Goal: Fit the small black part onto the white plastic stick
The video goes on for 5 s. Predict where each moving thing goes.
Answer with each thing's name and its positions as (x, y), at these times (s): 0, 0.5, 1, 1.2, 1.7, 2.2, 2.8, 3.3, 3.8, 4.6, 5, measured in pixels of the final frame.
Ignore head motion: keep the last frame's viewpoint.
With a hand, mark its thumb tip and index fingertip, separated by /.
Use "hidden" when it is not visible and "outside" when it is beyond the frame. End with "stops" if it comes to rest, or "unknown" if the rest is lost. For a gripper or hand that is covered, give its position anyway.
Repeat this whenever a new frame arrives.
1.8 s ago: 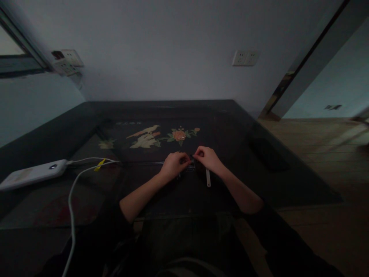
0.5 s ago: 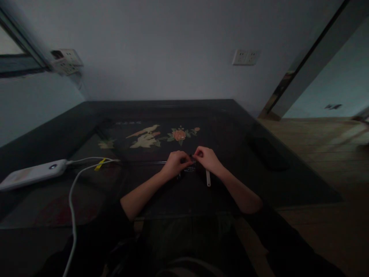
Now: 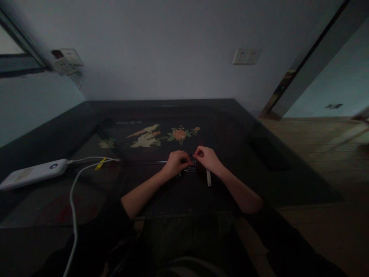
small black razor cartridge: (192, 158) (193, 158) (193, 157) (194, 155) (191, 151) (190, 157) (187, 150) (188, 154) (190, 148) stops
silver and black razor handle: (179, 175) (179, 175) (179, 175) (179, 175) (179, 175) (179, 175) (179, 175) (179, 175) (179, 175) (174, 166) (177, 157)
left hand: (193, 164)/(191, 165) (192, 165)/(192, 161) (191, 164)/(193, 162) (191, 163)/(192, 161) (185, 155)/(188, 153) (186, 160)/(189, 156) (185, 153)/(184, 150) (187, 156)/(186, 153) (177, 150)/(177, 144) (178, 161)/(173, 164) (179, 154)/(176, 157)
right hand: (194, 156)/(195, 157) (194, 156)/(195, 157) (195, 154)/(196, 156) (195, 153)/(197, 155) (194, 151)/(196, 153) (188, 157)/(192, 158) (195, 150)/(187, 152) (194, 155)/(184, 154) (191, 154)/(188, 146) stops

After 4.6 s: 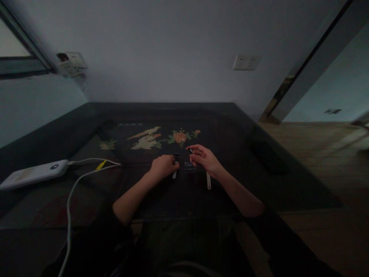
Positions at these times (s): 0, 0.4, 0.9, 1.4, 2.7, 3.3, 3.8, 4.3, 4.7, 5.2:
small black razor cartridge: (191, 151) (193, 149) (195, 146) (196, 144) (196, 147) stops
silver and black razor handle: (175, 168) (179, 160) (180, 153) (179, 147) (186, 150) stops
left hand: (178, 164)/(173, 167) (180, 157)/(177, 159) (183, 148)/(183, 150) (181, 149)/(182, 147) (184, 154)/(185, 151) stops
right hand: (189, 156)/(187, 149) (191, 154)/(190, 148) (195, 149)/(193, 145) (198, 147)/(194, 144) (194, 154)/(194, 142) (194, 155)/(194, 142) stops

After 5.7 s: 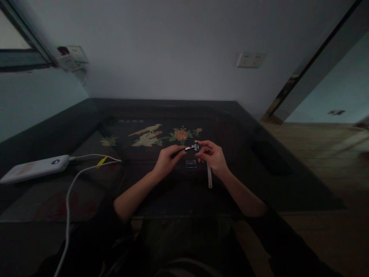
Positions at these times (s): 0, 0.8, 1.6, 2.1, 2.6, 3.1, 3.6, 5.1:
small black razor cartridge: (197, 147) (197, 146) (198, 147) (198, 145) (194, 142) (185, 134) (181, 140) (221, 145)
silver and black razor handle: (187, 148) (187, 148) (187, 149) (184, 151) (185, 149) (183, 154) (189, 156) (224, 162)
flat white plastic stick: (209, 175) (209, 175) (209, 175) (209, 175) (209, 175) (209, 175) (209, 175) (209, 166)
left hand: (186, 153)/(188, 149) (185, 152)/(187, 149) (186, 153)/(188, 150) (187, 155)/(189, 150) (187, 154)/(187, 149) (187, 149)/(188, 148) (189, 153)/(191, 151) (208, 190)/(215, 181)
right hand: (194, 155)/(196, 144) (195, 154)/(196, 142) (194, 154)/(197, 144) (195, 151)/(198, 144) (196, 148)/(195, 142) (193, 150)/(193, 150) (189, 156)/(191, 155) (221, 160)/(221, 154)

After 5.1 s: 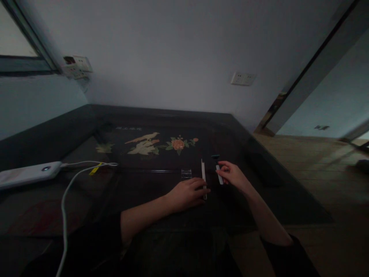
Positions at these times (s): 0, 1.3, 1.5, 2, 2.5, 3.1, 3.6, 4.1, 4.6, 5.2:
small black razor cartridge: (216, 156) (212, 163) (212, 163) (211, 163) (211, 163) (211, 163) (212, 163) (212, 163) hidden hidden
clear plastic cartridge case: (186, 174) (186, 174) (186, 174) (186, 174) (186, 174) (187, 173) (188, 176) (211, 174) (227, 173) (226, 174)
flat white plastic stick: (204, 177) (207, 174) (207, 173) (207, 172) (207, 172) (217, 171) stops
left hand: (203, 202)/(210, 192) (207, 195)/(209, 187) (205, 194)/(209, 185) (206, 192)/(209, 184) (206, 191)/(209, 183) (188, 179)/(190, 167) (188, 182)/(189, 173) (210, 180)/(212, 167) (226, 181)/(226, 167) (224, 181)/(225, 165)
right hand: (216, 170)/(216, 165) (213, 175)/(214, 169) (214, 175)/(214, 169) (214, 174)/(214, 170) (214, 175)/(214, 171) (215, 169)/(216, 169) (219, 167)/(218, 167) (229, 166)/(228, 167) (236, 164)/(234, 163) (233, 164)/(232, 163)

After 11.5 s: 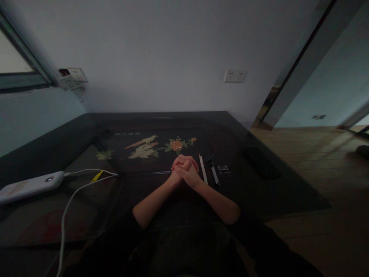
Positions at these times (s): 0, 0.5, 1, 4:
right hand: (175, 167)/(174, 171) (175, 167)/(173, 171) (175, 167)/(173, 171) (175, 163)/(174, 155)

